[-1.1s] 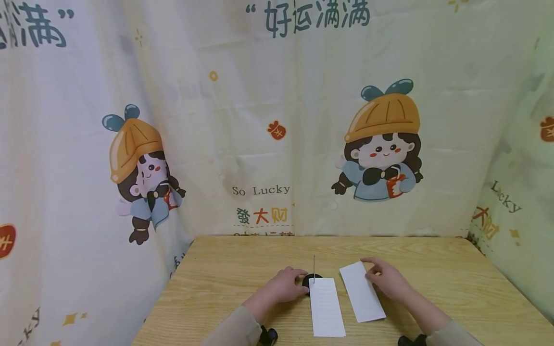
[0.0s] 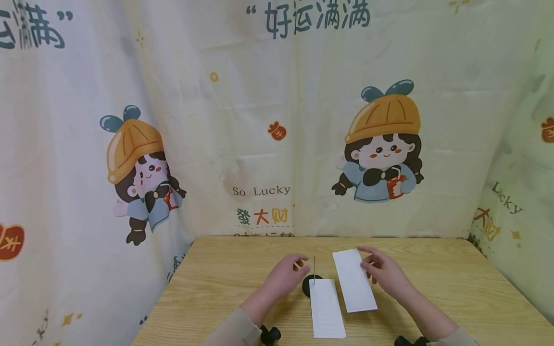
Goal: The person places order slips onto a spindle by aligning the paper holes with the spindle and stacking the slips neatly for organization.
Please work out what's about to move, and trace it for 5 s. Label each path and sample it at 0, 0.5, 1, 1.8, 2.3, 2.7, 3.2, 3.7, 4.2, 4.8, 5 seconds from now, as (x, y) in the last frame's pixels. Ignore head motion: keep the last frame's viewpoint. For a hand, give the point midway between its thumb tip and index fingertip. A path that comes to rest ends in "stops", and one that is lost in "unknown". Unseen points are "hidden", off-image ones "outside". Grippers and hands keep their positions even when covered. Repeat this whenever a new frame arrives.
white paper order slip: (354, 280) (344, 273) (335, 279) (328, 279) (326, 279) (326, 279) (326, 279) (326, 280) (326, 281) (327, 285) (326, 287)
left hand: (309, 267) (312, 259) (314, 254) (315, 258) (316, 258) (315, 258) (314, 257) (313, 257) (313, 257) (313, 261) (313, 264)
right hand: (361, 258) (353, 253) (343, 257) (338, 258) (337, 258) (337, 259) (336, 259) (336, 259) (335, 261) (334, 264) (335, 267)

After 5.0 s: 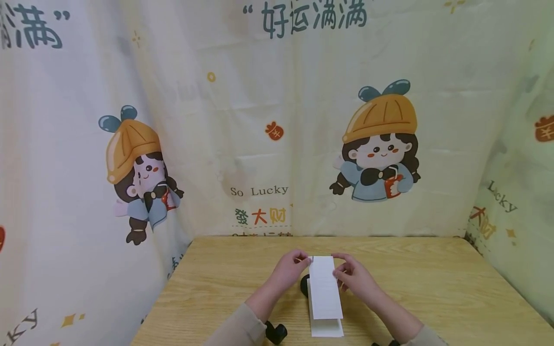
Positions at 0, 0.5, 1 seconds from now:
white paper order slip: (325, 286) (324, 292) (324, 299)
left hand: (311, 264) (310, 270) (310, 276)
right hand: (333, 267) (332, 273) (331, 281)

